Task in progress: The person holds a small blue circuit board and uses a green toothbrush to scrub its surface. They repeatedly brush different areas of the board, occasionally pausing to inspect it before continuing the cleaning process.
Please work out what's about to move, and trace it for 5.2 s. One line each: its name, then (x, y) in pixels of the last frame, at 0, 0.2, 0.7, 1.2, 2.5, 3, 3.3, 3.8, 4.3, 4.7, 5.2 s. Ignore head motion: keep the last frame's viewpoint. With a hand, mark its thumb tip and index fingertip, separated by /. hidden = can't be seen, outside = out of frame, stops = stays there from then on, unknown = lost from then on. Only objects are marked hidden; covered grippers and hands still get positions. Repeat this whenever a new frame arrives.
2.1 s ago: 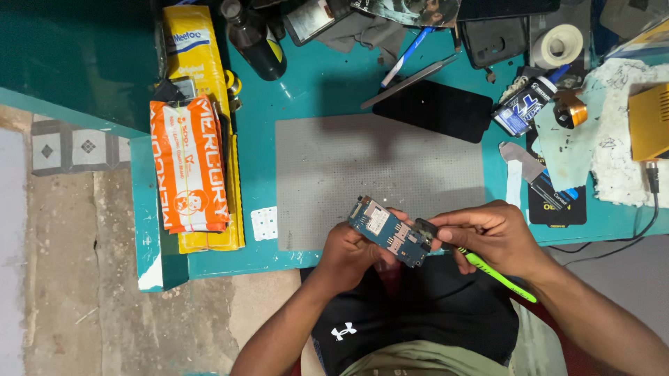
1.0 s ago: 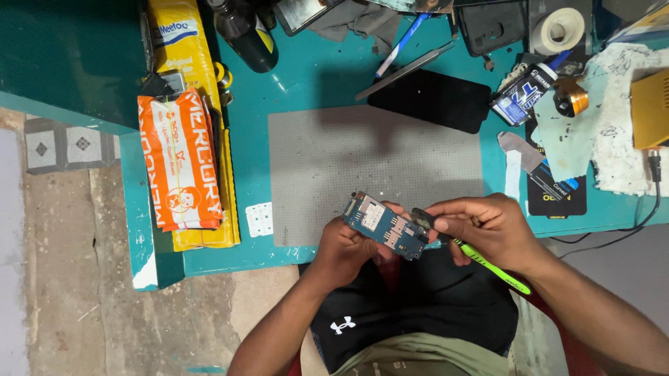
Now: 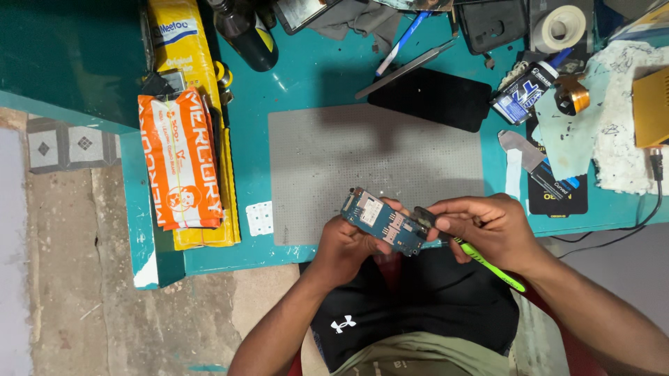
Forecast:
green toothbrush: (469, 251) (468, 250) (467, 251) (467, 252) (475, 254) (473, 251) (471, 252) (477, 247) (474, 234) (468, 235) (468, 236)
left hand: (390, 249)/(397, 209) (391, 249)/(397, 209) (391, 250)/(399, 211) (394, 251)/(398, 212) (393, 244)/(398, 213) (392, 250)/(401, 215) (394, 249)/(402, 215) (391, 238)/(395, 204) (388, 229)/(396, 198) stops
right hand: (443, 224)/(429, 212) (443, 224)/(429, 212) (441, 224)/(427, 213) (443, 226)/(428, 215) (442, 227)/(425, 220) (442, 223)/(426, 216) (440, 225)/(425, 216) (443, 220)/(426, 212) (451, 201)/(433, 196) (444, 204)/(434, 198) (441, 204)/(429, 199)

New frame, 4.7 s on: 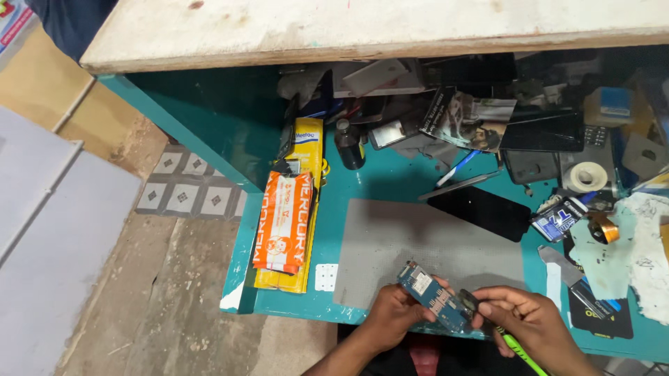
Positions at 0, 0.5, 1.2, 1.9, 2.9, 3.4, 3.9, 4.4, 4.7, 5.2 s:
green toothbrush: (508, 339) (508, 340) (515, 344) (515, 345) (514, 344) (514, 342) (514, 334) (516, 325) outside hidden
right hand: (485, 303)/(475, 298) (483, 303)/(470, 299) (487, 309)/(476, 304) (486, 306)/(470, 302) (486, 310)/(473, 300) (488, 308)/(474, 302) (495, 300)/(478, 291) (508, 291)/(493, 275) outside outside

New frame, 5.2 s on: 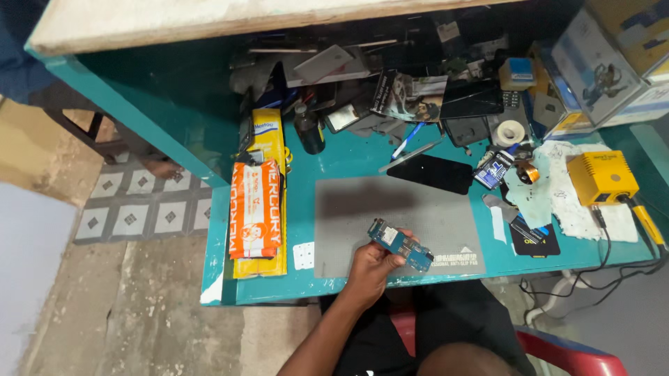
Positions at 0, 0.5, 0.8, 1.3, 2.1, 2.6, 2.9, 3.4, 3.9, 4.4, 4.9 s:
small blue circuit board: (400, 245) (396, 243) (396, 243) (396, 245) (392, 242) (408, 240) (397, 239) (400, 243) (389, 231) (396, 234) (397, 233)
green toothbrush: hidden hidden hidden hidden (312, 302) (320, 297) (314, 298) (300, 297) (273, 368) (253, 369) (285, 293)
left hand: (406, 259)/(409, 236) (401, 256)/(405, 235) (401, 257)/(405, 235) (400, 259)/(405, 237) (395, 254)/(399, 234) (409, 254)/(413, 233) (401, 251)/(404, 232) (403, 255)/(407, 235) (396, 242)/(397, 221) (399, 247)/(402, 226) (401, 246)/(405, 229)
right hand: (399, 368)/(367, 365) (398, 350)/(371, 355) (394, 346)/(371, 355) (376, 331)/(355, 346) (289, 297)/(280, 286) (302, 281)/(290, 257) (296, 279)/(286, 247) (282, 291)/(254, 256) outside outside/(241, 372) (269, 314)/(261, 300)

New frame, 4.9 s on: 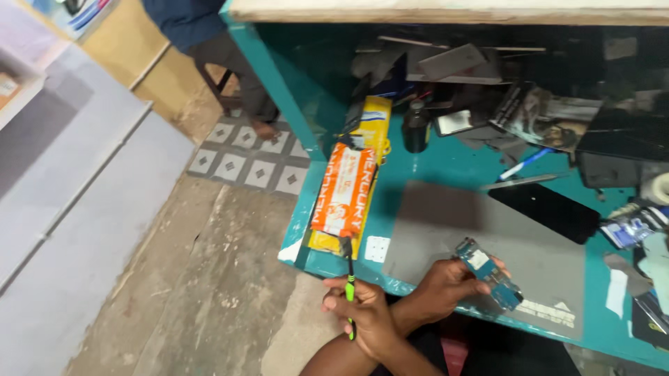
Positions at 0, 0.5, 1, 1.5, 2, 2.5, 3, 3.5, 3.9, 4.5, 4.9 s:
small blue circuit board: (488, 274) (486, 276) (484, 275) (486, 278) (486, 283) (487, 285) (479, 283) (478, 279) (476, 278) (477, 283) (471, 280)
green toothbrush: (350, 288) (360, 284) (357, 285) (350, 294) (346, 294) (343, 297) (322, 329) (328, 326) (362, 291) (340, 313) (486, 348)
left hand: (489, 289)/(498, 272) (487, 292)/(498, 273) (485, 291)/(496, 271) (487, 294)/(497, 275) (485, 297)/(496, 279) (485, 302)/(497, 281) (477, 295)/(489, 275) (477, 292)/(489, 275) (475, 291)/(486, 273) (477, 296)/(487, 277) (470, 294)/(480, 274)
right hand: (330, 302)/(327, 286) (339, 297)/(338, 279) (337, 296)/(338, 275) (329, 300)/(328, 283) (323, 306)/(323, 291) (323, 310)/(322, 300) (305, 328)/(306, 318) (312, 331)/(308, 327) (345, 304)/(336, 292) (322, 326)/(310, 320) (488, 371)/(485, 375)

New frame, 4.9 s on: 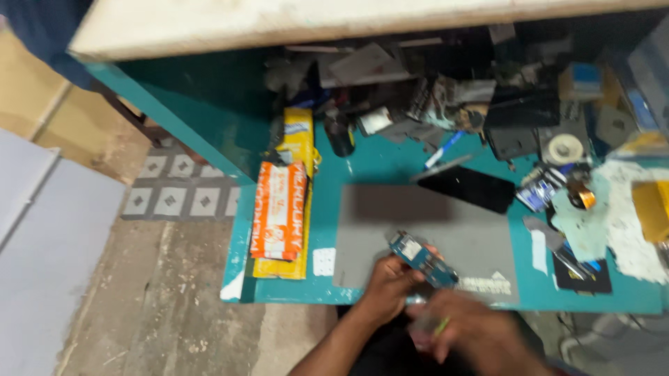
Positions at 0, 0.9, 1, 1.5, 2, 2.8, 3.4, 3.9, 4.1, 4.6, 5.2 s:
small blue circuit board: (423, 260) (424, 261) (426, 260) (428, 261) (424, 261) (426, 264) (430, 274) (433, 282) (434, 280) (433, 276) (432, 271)
green toothbrush: (441, 326) (494, 296) (494, 291) (490, 295) (494, 296) (512, 277) (511, 271) (517, 267) (516, 269) (515, 267) (528, 258)
left hand: (423, 274)/(432, 252) (426, 276)/(434, 254) (426, 276)/(435, 253) (430, 278)/(437, 257) (426, 275)/(434, 255) (426, 280)/(436, 258) (434, 292)/(442, 267) (433, 296)/(443, 274) (433, 293)/(443, 271) (434, 291)/(443, 268) (434, 289)/(443, 263)
right hand: (445, 348)/(444, 352) (488, 294)/(481, 256) (486, 295)/(476, 260) (480, 294)/(466, 267) (485, 296)/(471, 271) (503, 288)/(488, 269) (499, 282)/(484, 272) (497, 285)/(480, 271) (501, 286)/(483, 271) (499, 284)/(479, 271) (510, 276)/(488, 261)

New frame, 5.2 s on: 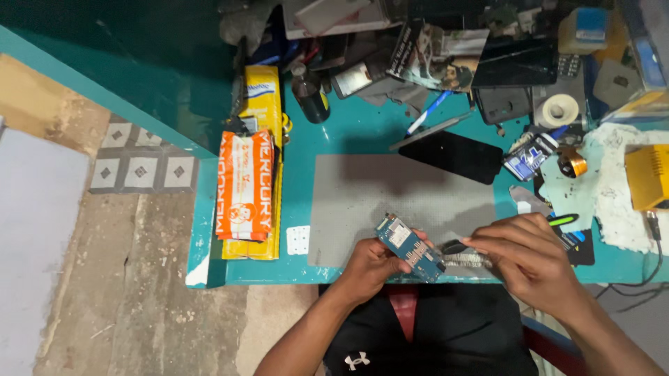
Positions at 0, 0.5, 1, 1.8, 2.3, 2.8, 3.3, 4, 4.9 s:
green toothbrush: (510, 233) (495, 233) (492, 230) (498, 231) (502, 227) (507, 229) (497, 234) (499, 235) (512, 233)
right hand: (491, 251)/(467, 238) (464, 256)/(455, 246) (462, 252)/(450, 248) (462, 257)/(453, 248) (471, 248)/(456, 245) (473, 245)/(457, 243) (461, 253)/(450, 248) (465, 254)/(453, 251) (475, 252)/(459, 248)

